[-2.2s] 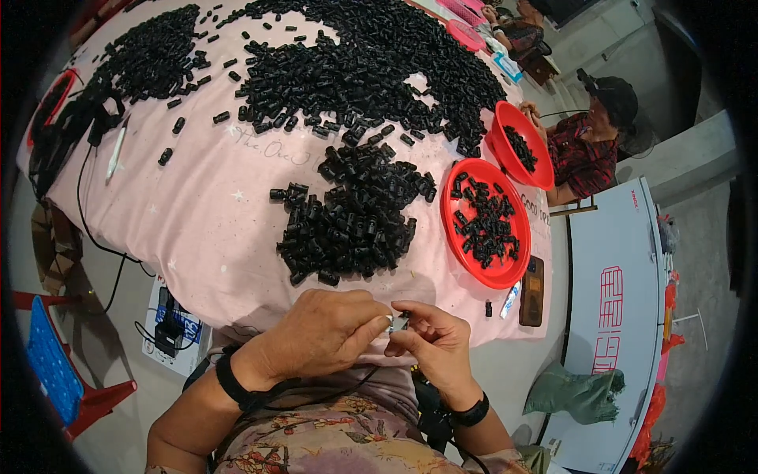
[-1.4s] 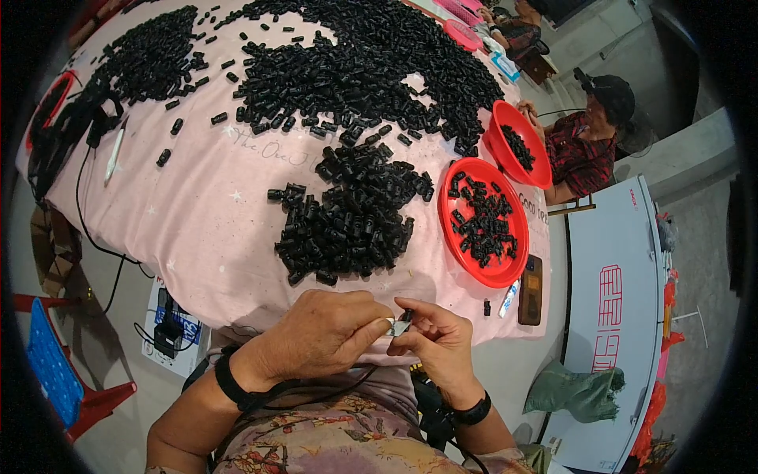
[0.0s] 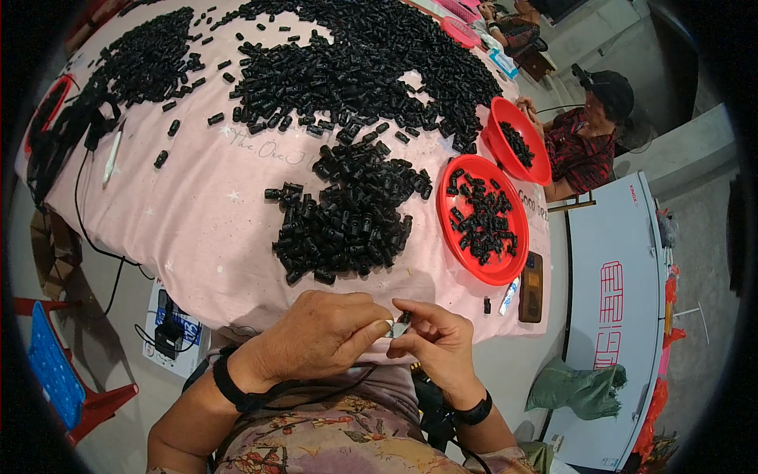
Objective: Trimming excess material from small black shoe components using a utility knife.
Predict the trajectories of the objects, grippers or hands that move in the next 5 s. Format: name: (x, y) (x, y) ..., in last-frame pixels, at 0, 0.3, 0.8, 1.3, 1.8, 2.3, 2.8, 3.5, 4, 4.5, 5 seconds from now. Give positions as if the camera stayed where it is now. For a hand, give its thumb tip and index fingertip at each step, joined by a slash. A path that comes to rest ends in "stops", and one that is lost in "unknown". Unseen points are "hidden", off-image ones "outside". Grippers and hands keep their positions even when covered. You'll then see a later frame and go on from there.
utility knife with taped handle: (392, 328) (392, 329) (386, 312) (373, 303) (385, 313) (392, 325) (392, 329) (393, 328) (386, 313) (372, 305) (371, 303)
small black shoe component: (404, 320) (405, 320) (404, 319) (394, 322) (399, 320) (403, 317) (402, 319) (402, 319) (406, 319) (401, 322) (389, 331)
left hand: (382, 329)/(377, 328) (381, 329)/(384, 323) (377, 311)/(376, 308) (392, 327)/(380, 302) (374, 315)/(372, 309) (377, 322)/(377, 323) (381, 327)/(386, 320) (380, 327)/(385, 322) (375, 310)/(374, 310) (378, 319)/(375, 306) (379, 316)/(376, 304)

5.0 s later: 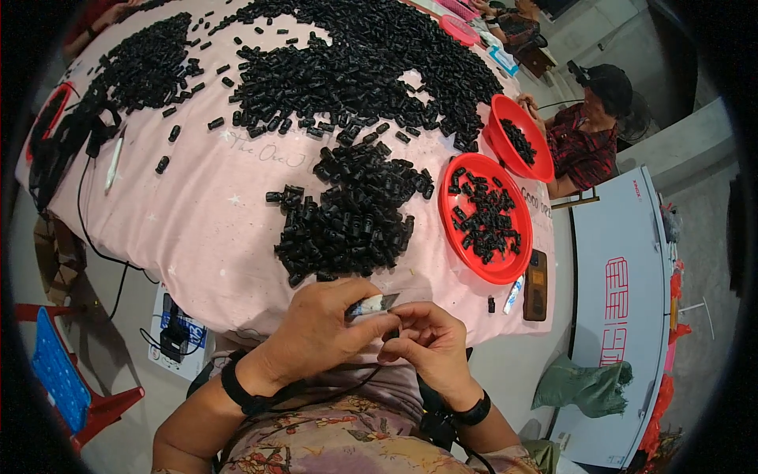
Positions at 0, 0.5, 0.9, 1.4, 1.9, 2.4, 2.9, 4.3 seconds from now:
utility knife with taped handle: (373, 305) (372, 306) (359, 292) (323, 262) (324, 265) (337, 273) (362, 298) (385, 320)
small black shoe component: hidden hidden hidden hidden (396, 263) (394, 275) (384, 306) (400, 314)
left hand: (382, 317)/(378, 305) (378, 319)/(382, 311) (360, 297)/(360, 299) (336, 267)/(332, 274) (338, 268)/(336, 275) (351, 280)/(352, 282) (375, 305)/(380, 301) (373, 313)/(370, 322)
right hand: (389, 343)/(392, 308) (388, 344)/(396, 309) (392, 343)/(400, 306) (493, 262)/(510, 242) (402, 270)/(404, 257) (396, 287)/(403, 270) (385, 321)/(394, 293) (391, 331)/(400, 299)

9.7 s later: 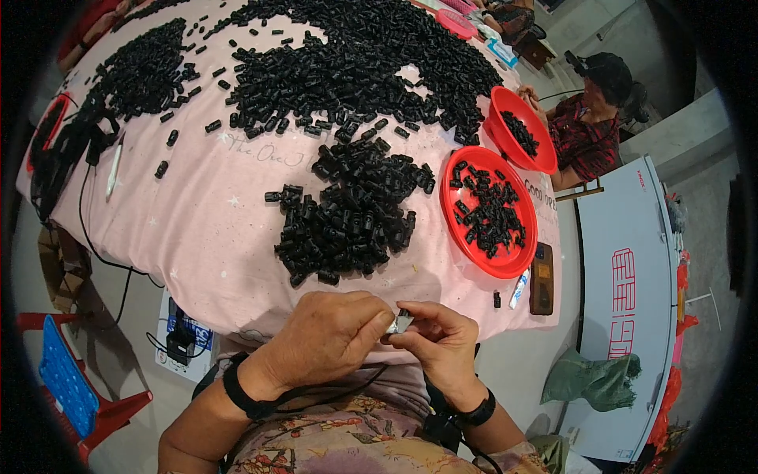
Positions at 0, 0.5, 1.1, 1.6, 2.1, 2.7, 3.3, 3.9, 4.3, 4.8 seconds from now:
utility knife with taped handle: (396, 325) (396, 327) (395, 328) (395, 326) (396, 327) (393, 317) (397, 326) (394, 321) (387, 299) (377, 304)
left hand: (384, 317)/(380, 320) (385, 318)/(381, 324) (386, 319)/(379, 324) (384, 318)/(378, 323) (385, 319)/(380, 323) (384, 310)/(375, 317) (384, 318)/(379, 322) (383, 310)/(376, 318) (380, 300)/(374, 302) (396, 322)/(382, 309)

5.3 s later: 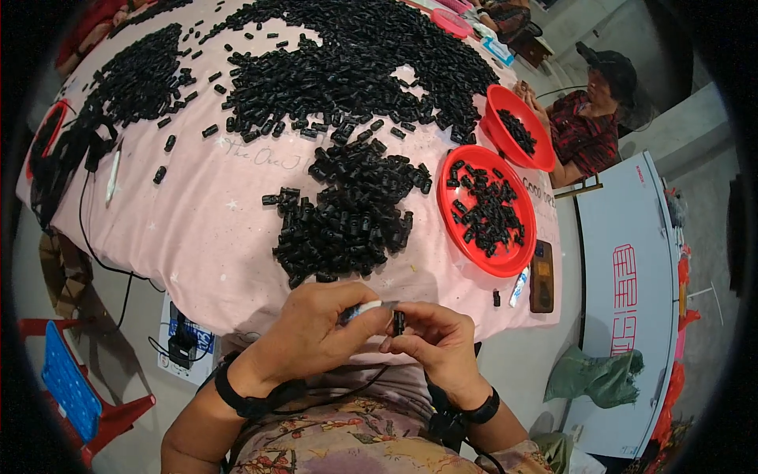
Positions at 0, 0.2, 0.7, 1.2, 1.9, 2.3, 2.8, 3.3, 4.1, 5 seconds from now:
utility knife with taped handle: (368, 308) (389, 323) (369, 290) (361, 279) (371, 285) (370, 306) (371, 301) (386, 311) (391, 320) (393, 324)
small black shoe component: (398, 322) (401, 319) (476, 256) hidden hidden hidden hidden hidden hidden hidden
small black shoe component: hidden hidden hidden hidden (404, 274) (406, 302) (409, 303) (404, 308) stops
left hand: (382, 314)/(372, 313) (376, 317)/(375, 324) (356, 288)/(358, 293) (346, 279)/(349, 285) (361, 288)/(361, 291) (383, 315)/(377, 306) (387, 315)/(378, 301) (374, 312)/(371, 313) (376, 317)/(375, 318) (375, 320)/(381, 316)
right hand: (392, 339)/(390, 304) (396, 336)/(394, 301) (470, 270)/(478, 243) (417, 244)/(419, 227) (404, 291)/(407, 251) (405, 316)/(409, 274) (406, 319)/(408, 287) (401, 323)/(400, 290) (397, 331)/(400, 292) (396, 335)/(400, 299)

